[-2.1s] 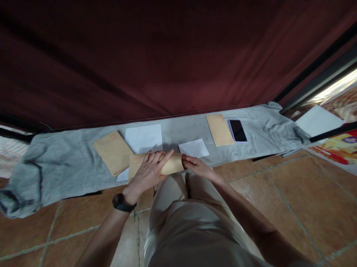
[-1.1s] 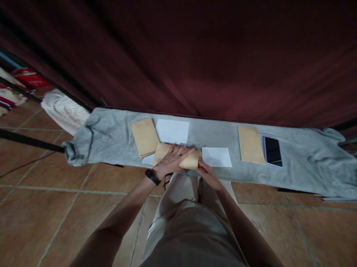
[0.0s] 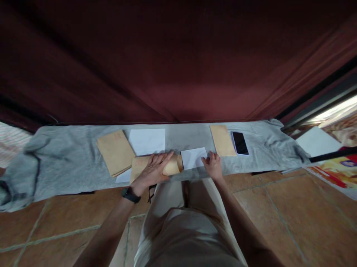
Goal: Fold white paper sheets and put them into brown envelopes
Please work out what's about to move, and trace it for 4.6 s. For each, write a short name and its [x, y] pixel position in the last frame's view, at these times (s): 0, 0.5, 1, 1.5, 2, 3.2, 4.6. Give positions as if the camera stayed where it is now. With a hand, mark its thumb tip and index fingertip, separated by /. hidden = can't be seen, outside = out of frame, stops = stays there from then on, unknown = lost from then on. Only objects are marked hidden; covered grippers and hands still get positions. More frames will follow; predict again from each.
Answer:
brown envelope: [156, 167] [157, 167] [158, 166] [157, 167] [158, 168] [167, 166] [185, 150]
folded white paper: [194, 158] [194, 157] [198, 158] [193, 165] [189, 165] [183, 162] hidden
left hand: [169, 175]/[172, 153] [168, 175]/[172, 153] [168, 175]/[173, 152] [169, 175]/[173, 153] [170, 176]/[175, 155] [175, 177]/[181, 154] [192, 167]/[186, 166]
right hand: [203, 159]/[209, 153] [203, 158]/[208, 154] [208, 160]/[208, 162] [205, 166]/[203, 168] [200, 167]/[201, 174] [185, 167]/[183, 171] [200, 160]/[194, 164]

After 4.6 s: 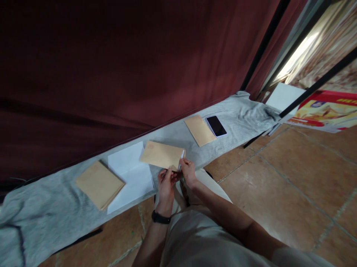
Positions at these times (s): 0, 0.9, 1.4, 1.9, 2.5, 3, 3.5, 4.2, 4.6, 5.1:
left hand: [173, 169]/[169, 170] [169, 170]/[161, 163] [163, 171]/[161, 165] [167, 172]/[165, 163] [166, 171]/[167, 164] [173, 173]/[174, 165] [168, 175]/[170, 169] [167, 176]/[170, 173] [168, 175]/[170, 172] [181, 181]/[177, 170]
right hand: [180, 159]/[177, 165] [174, 164]/[177, 168] [180, 165]/[177, 163] [178, 165]/[171, 159] [177, 164]/[172, 162] [178, 167]/[172, 163] [178, 168]/[172, 165] [178, 169]/[176, 168] stops

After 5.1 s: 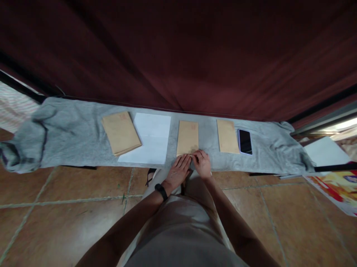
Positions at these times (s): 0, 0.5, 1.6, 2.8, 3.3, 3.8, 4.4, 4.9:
left hand: [190, 171]/[192, 159] [192, 170]/[193, 157] [184, 169]/[188, 157] [182, 168]/[185, 155] [183, 166]/[186, 155] [180, 152]/[177, 143] stops
right hand: [193, 156]/[192, 156] [195, 153]/[193, 155] [189, 166]/[188, 156] [187, 163]/[189, 154] [187, 163]/[189, 154] [187, 163]/[189, 154] [186, 156]/[184, 147] [193, 133]/[190, 127]

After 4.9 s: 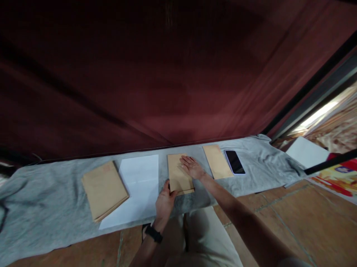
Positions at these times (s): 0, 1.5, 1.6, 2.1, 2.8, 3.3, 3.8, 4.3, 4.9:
brown envelope: [180, 174] [180, 173] [181, 173] [180, 173] [181, 173] [184, 166] [185, 175] stops
left hand: [174, 192]/[170, 182] [174, 191]/[170, 183] [173, 192]/[170, 183] [186, 208]/[183, 195] [175, 195]/[173, 187] [191, 189]/[184, 177] [181, 194]/[177, 187] [176, 195]/[173, 186] [176, 197]/[175, 190]
right hand: [184, 167]/[180, 161] [183, 207]/[183, 191] [185, 207]/[184, 191] [189, 206]/[184, 192] [190, 204]/[189, 191] [188, 193]/[185, 188] [187, 194]/[183, 199] [186, 207]/[182, 197] [193, 208]/[190, 194]

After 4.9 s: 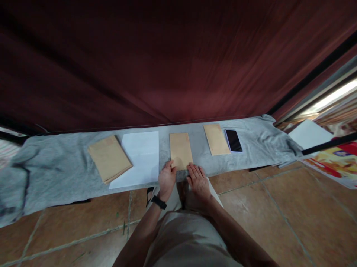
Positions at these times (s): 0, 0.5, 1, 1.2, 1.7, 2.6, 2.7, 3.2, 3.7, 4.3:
left hand: [174, 168]/[173, 163] [189, 180]/[188, 168] [190, 177]/[191, 166] [190, 177]/[190, 166] [185, 180]/[181, 167] [184, 185]/[183, 170] [183, 186]/[181, 170] [185, 186]/[183, 170] [184, 185]/[188, 170] [185, 184]/[187, 170]
right hand: [188, 177]/[187, 166] [191, 179]/[188, 168] [195, 176]/[190, 167] [195, 176]/[190, 167] [194, 176]/[190, 167] [190, 179]/[186, 169] [191, 179]/[187, 169] [192, 180]/[188, 169] [193, 177]/[188, 169] [193, 164]/[192, 163]

